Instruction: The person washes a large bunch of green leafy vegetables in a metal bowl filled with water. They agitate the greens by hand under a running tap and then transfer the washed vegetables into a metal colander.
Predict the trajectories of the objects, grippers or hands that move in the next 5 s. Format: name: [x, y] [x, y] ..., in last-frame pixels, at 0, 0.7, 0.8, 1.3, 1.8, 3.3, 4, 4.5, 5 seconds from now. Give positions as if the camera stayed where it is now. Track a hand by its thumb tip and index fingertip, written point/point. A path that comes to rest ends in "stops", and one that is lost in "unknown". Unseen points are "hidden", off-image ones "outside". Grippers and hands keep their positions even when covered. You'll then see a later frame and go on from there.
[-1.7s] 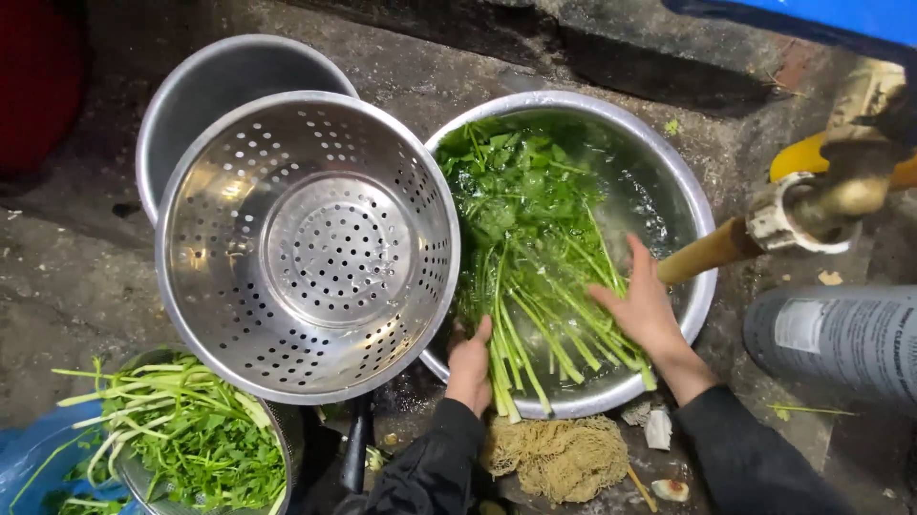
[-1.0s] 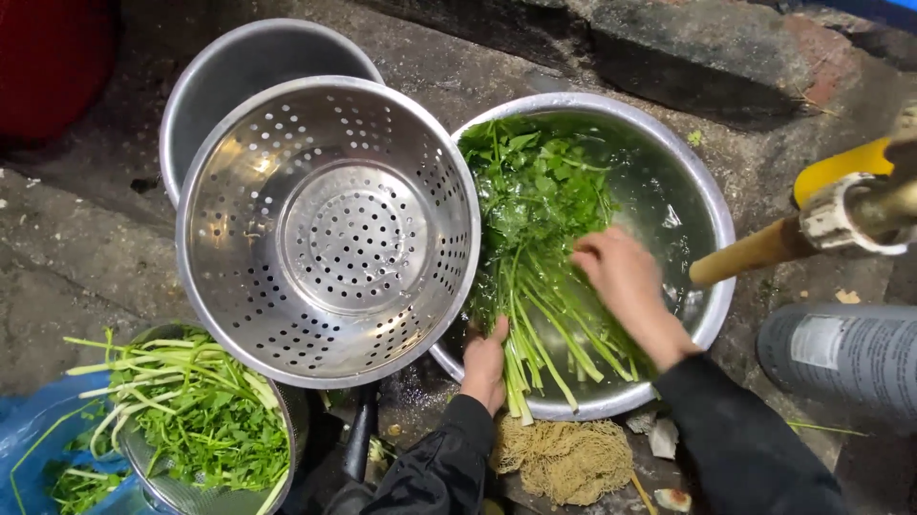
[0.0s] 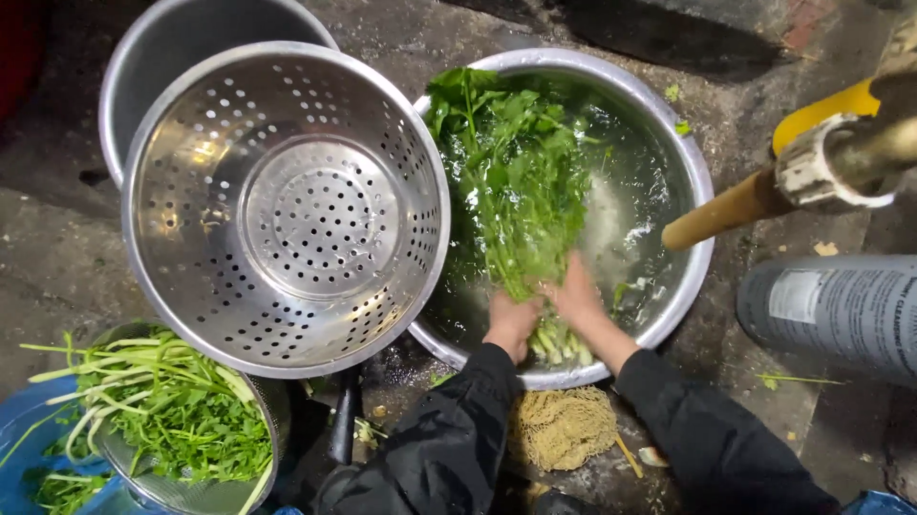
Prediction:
bunch of leafy celery: [521, 207] [534, 220] [525, 217] [526, 229] [503, 236] [540, 221] [524, 216] [539, 223] [540, 223]
left hand: [548, 294]/[509, 295] [490, 262]/[468, 293] [513, 262]/[481, 275] [491, 278]/[476, 304] [491, 247]/[497, 244] [486, 261]/[467, 291] [488, 277]/[468, 304] [528, 269]/[505, 255] [517, 279]/[526, 275]
right hand: [535, 287]/[569, 253] [559, 174]/[603, 130] [511, 185]/[572, 153] [515, 238]/[552, 182] [496, 293]/[490, 252] [570, 242]/[606, 211] [492, 214]/[503, 212] [549, 222]/[551, 224] [536, 222]/[534, 211]

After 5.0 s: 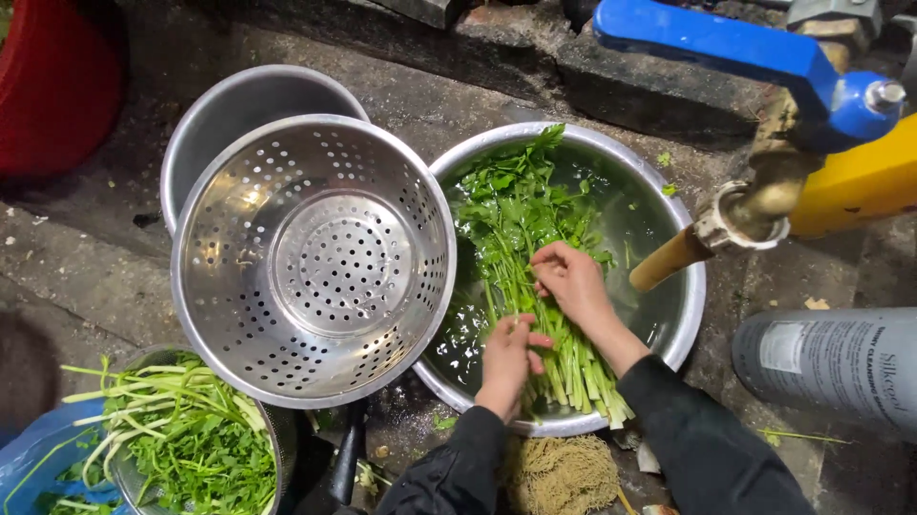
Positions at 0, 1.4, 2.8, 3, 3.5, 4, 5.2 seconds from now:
bunch of leafy celery: [542, 272] [523, 269] [512, 216] [437, 167] [284, 166] [300, 219] [298, 228]
left hand: [520, 324]/[529, 321] [491, 323]/[487, 331] [545, 330]/[477, 268] [471, 313]/[431, 227] [313, 287]/[297, 234] [302, 276]/[242, 256] [213, 308]/[203, 296]
right hand: [538, 270]/[536, 260] [557, 273]/[560, 268] [511, 337]/[536, 293] [429, 316]/[464, 270] [277, 299]/[329, 253] [477, 281]/[480, 253] [535, 321]/[533, 319]

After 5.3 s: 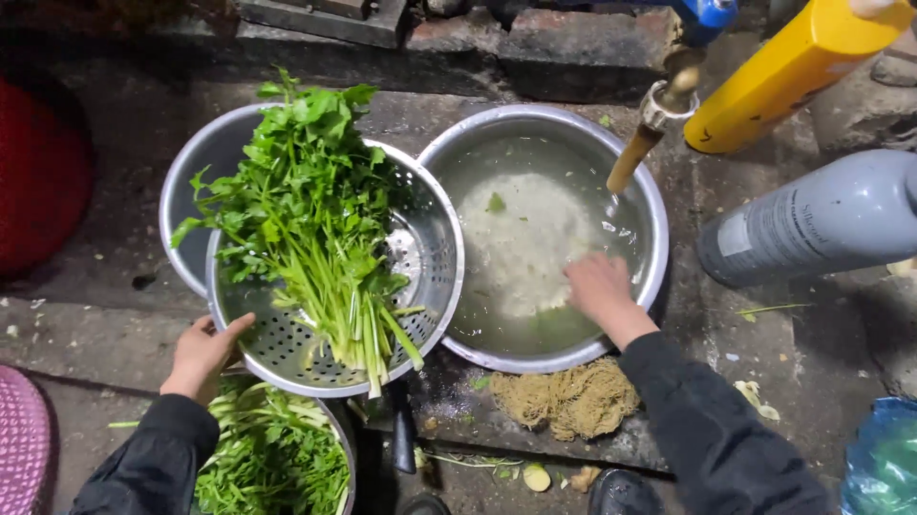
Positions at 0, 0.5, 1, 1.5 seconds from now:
small loose celery sprig: [496, 205] [503, 180] [458, 200] [397, 226]
left hand: [256, 316]/[235, 316] [254, 305]/[193, 286] [295, 335]/[250, 289] [266, 322]/[242, 323]
right hand: [573, 284]/[567, 282] [532, 210]/[532, 215] [491, 199]/[487, 202] [426, 252]/[424, 225]

